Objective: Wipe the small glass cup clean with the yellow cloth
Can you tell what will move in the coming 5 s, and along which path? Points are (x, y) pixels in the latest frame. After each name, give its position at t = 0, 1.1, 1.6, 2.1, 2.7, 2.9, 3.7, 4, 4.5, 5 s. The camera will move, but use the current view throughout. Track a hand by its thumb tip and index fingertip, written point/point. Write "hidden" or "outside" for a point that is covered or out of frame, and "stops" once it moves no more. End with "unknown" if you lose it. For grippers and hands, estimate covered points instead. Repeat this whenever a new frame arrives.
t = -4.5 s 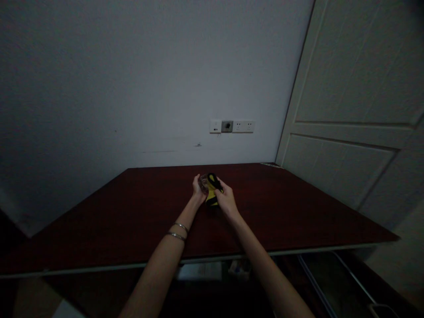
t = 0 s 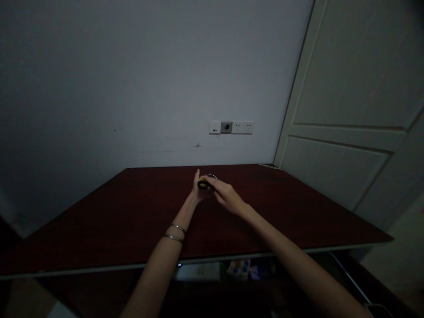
yellow and black cloth: (203, 184) (200, 183) (199, 181) (202, 180) (204, 189) (206, 187) (223, 186) (222, 188) (219, 188) (226, 182)
right hand: (215, 190)/(205, 177) (204, 195)/(198, 180) (206, 189)/(203, 172) (209, 187)/(199, 176) (215, 198)/(200, 194) (217, 194)/(205, 187) (227, 180)/(226, 180) (224, 181)/(223, 182) (223, 181)/(220, 183) (232, 175)/(229, 174)

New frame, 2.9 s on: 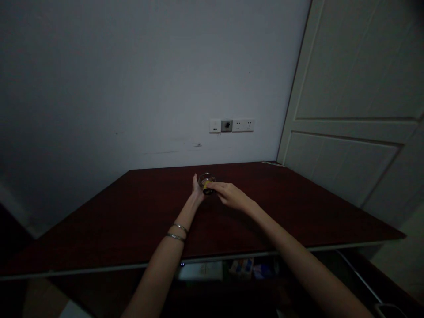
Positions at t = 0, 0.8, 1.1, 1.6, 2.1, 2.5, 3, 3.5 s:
small clear glass cup: (207, 181) (208, 179) (207, 176) (211, 175) (214, 176) (216, 176) stops
yellow and black cloth: (207, 186) (224, 185) (223, 187) (221, 187) (227, 181) stops
left hand: (197, 174)/(210, 177) (203, 173)/(209, 173) (208, 174)/(209, 173) (219, 180)/(210, 171) unknown
right hand: (219, 193)/(205, 186) (228, 179)/(227, 179) (226, 180)/(224, 181) (225, 180)/(221, 182) (234, 173)/(230, 172) (234, 173)/(231, 171) (234, 173)/(231, 172) (230, 172)/(228, 168)

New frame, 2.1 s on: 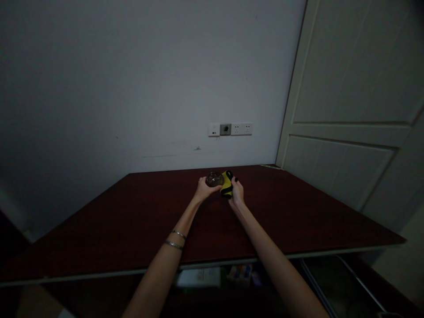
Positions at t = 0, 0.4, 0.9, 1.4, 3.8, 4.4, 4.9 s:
yellow and black cloth: (227, 185) (227, 184) (227, 184) (225, 182) (213, 177) (215, 181) (217, 180)
right hand: (233, 177)/(230, 176) (234, 176)/(231, 175) (233, 176)/(230, 176) (230, 176)/(227, 172) (210, 181)/(208, 174) (210, 181)/(209, 175) (213, 180)/(212, 174)

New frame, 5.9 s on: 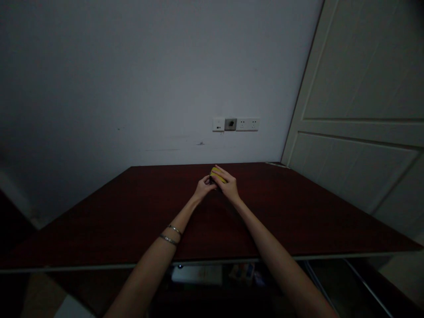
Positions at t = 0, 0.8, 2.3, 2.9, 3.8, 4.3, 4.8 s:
yellow and black cloth: (217, 174) (223, 180) (220, 175) (219, 175) (221, 181) stops
left hand: (218, 186)/(215, 177) (220, 193)/(217, 174) (220, 189)/(217, 181) (216, 182)/(216, 180) (215, 182)/(216, 177) (211, 178)/(214, 180) (209, 181)/(214, 181)
right hand: (215, 177)/(213, 171) (223, 170)/(220, 170) (215, 178)/(215, 172) (216, 176)/(215, 170) (221, 172)/(220, 168) (213, 183)/(217, 166) (213, 183)/(219, 166)

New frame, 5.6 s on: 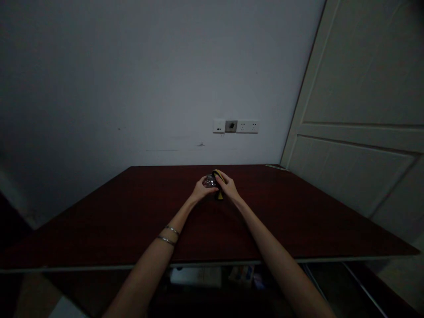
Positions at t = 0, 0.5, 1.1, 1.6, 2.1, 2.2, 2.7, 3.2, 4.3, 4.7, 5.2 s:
left hand: (217, 189)/(212, 177) (220, 191)/(214, 176) (221, 193)/(214, 176) (220, 195)/(214, 176) (221, 196)/(215, 177) (221, 197)/(215, 177) (221, 190)/(217, 180) (221, 192)/(214, 182) (218, 186)/(214, 180) (218, 187)/(215, 180) (214, 180)/(215, 182)
right hand: (216, 177)/(215, 170) (221, 174)/(219, 171) (220, 174)/(219, 171) (218, 176)/(217, 172) (217, 178)/(216, 174) (218, 176)/(217, 174) (217, 176)/(216, 172) (214, 181)/(213, 176) (217, 176)/(217, 171) (222, 175)/(219, 170) (213, 190)/(217, 168)

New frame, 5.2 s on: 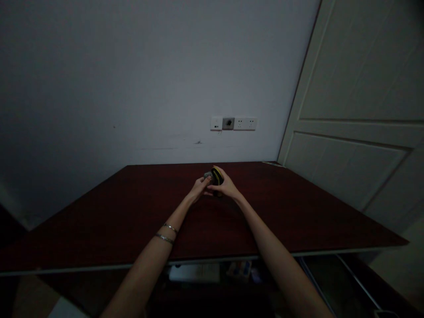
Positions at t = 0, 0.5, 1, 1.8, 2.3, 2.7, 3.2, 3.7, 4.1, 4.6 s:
left hand: (211, 177)/(212, 179) (216, 187)/(212, 176) (217, 187)/(210, 174) unknown
right hand: (210, 188)/(214, 166) (212, 179)/(216, 168) (214, 173)/(212, 168) (212, 177)/(210, 172) (207, 184)/(205, 178) (214, 175)/(213, 171) (217, 171)/(214, 168) (214, 176)/(212, 171) (211, 181)/(209, 176) (212, 180)/(210, 175)

